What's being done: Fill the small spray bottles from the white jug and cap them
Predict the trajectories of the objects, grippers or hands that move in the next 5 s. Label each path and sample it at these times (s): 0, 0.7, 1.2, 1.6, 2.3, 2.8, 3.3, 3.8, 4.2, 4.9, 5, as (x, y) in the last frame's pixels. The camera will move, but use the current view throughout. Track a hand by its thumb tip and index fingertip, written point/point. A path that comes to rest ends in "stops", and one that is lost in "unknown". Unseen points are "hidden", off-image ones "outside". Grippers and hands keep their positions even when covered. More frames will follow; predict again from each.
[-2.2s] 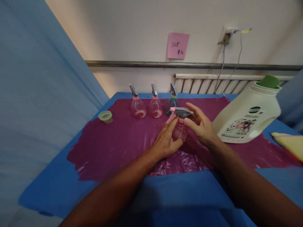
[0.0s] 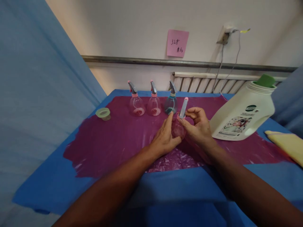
pink spray bottle: (179, 124) (181, 115) (190, 103) (195, 100) stops
teal spray bottle: (171, 105) (171, 105) (171, 105) (171, 105) (174, 109) (175, 129) (174, 129) (173, 127) stops
grey and green spray head: (172, 88) (172, 88) (172, 88) (172, 88) (178, 89) (180, 108) stops
left hand: (181, 138)/(173, 111) (182, 132)/(168, 112) (176, 130)/(171, 115) (176, 131)/(172, 116) (174, 128)/(169, 113) (180, 138)/(179, 122) (173, 130)/(168, 110) (180, 130)/(175, 119) stops
right hand: (179, 120)/(189, 112) (185, 105)/(189, 103) (195, 94)/(197, 92) (197, 94)/(203, 83) (173, 98)/(177, 94) (172, 117)/(177, 112) (172, 117)/(178, 112) (176, 117)/(182, 106) (175, 117)/(183, 102) stops

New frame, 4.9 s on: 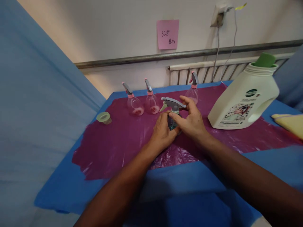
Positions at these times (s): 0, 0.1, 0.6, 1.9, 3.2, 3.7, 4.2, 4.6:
grey and green spray head: (174, 104) (174, 104) (171, 104) (113, 153) stops
white jug with green spout: (245, 97) (245, 97) (245, 97) (245, 97) (245, 97) (241, 99) (250, 96) (238, 104)
left hand: (180, 126)/(174, 114) (180, 126)/(174, 114) (183, 128)/(174, 113) (185, 130)/(177, 115) (178, 129)/(168, 112) stops
right hand: (172, 114)/(179, 97) (173, 114)/(178, 97) (177, 107)/(180, 94) (118, 149)/(116, 152) (267, 101)/(294, 91) (248, 100)/(250, 100) (270, 90)/(269, 88) (260, 92)/(256, 89)

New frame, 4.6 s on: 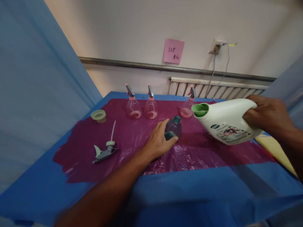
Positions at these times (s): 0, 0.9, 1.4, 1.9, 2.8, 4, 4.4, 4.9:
white jug with green spout: (229, 120) (227, 118) (227, 116) (226, 115) stops
right hand: (246, 113)/(243, 110) (238, 105)/(237, 103) (239, 103)/(242, 100) (242, 101)/(247, 98) (244, 100)/(249, 97) stops

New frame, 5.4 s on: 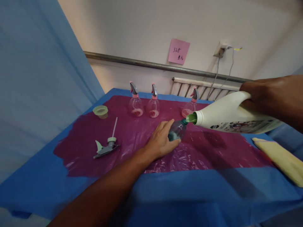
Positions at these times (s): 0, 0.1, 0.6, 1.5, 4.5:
grey and green spray head: (107, 148) (107, 148) (107, 148) (107, 148) (189, 71)
right hand: (247, 101)/(253, 100) (246, 102)/(253, 100) (247, 101)/(253, 100) (248, 102)/(254, 100) (174, 94)/(175, 80)

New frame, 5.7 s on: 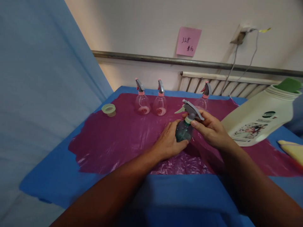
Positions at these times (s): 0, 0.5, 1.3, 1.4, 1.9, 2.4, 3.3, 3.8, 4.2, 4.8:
teal spray bottle: (184, 131) (184, 132) (184, 131) (184, 131) (184, 131) (184, 131) (184, 132) (188, 107) (184, 107) (187, 101)
grey and green spray head: (191, 112) (191, 112) (189, 113) (190, 112) (190, 111) (190, 112) (190, 113) (196, 86) (190, 88) (191, 88)
left hand: (187, 141)/(183, 122) (188, 140)/(183, 124) (188, 141)/(183, 124) (188, 141)/(183, 124) (188, 141)/(183, 124) (187, 140)/(183, 124) (188, 141)/(183, 123) (183, 136)/(179, 119) (182, 136)/(181, 126) (176, 135)/(184, 133)
right hand: (191, 122)/(187, 115) (186, 125)/(189, 112) (190, 123)/(191, 107) (188, 124)/(191, 109) (188, 125)/(193, 107) (187, 124)/(193, 108) (187, 124)/(188, 117) (190, 95)/(193, 92) (186, 96)/(188, 92) (158, 98)/(162, 92)

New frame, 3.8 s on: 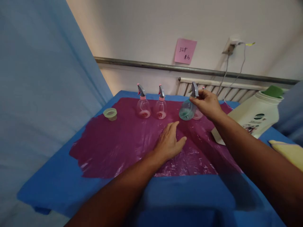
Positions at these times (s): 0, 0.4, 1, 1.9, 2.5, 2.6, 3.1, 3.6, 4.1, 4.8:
grey and green spray head: (195, 91) (189, 93) stops
pink spray bottle: (160, 107) (160, 107) (160, 107) (184, 128) (183, 129) (183, 130) stops
left hand: (185, 138)/(180, 122) (184, 138)/(182, 128) (178, 137)/(185, 135) (188, 140)/(184, 124) (188, 139)/(184, 124) (188, 139)/(184, 124) (187, 139)/(185, 125) (188, 140)/(184, 124) stops
right hand: (190, 99)/(191, 96) (185, 100)/(186, 96) (159, 102)/(162, 97) (182, 126)/(186, 120) (185, 126)/(189, 110) (185, 127)/(190, 109) (185, 126)/(195, 108) (185, 126)/(193, 108) (188, 126)/(192, 108) (186, 125)/(191, 111)

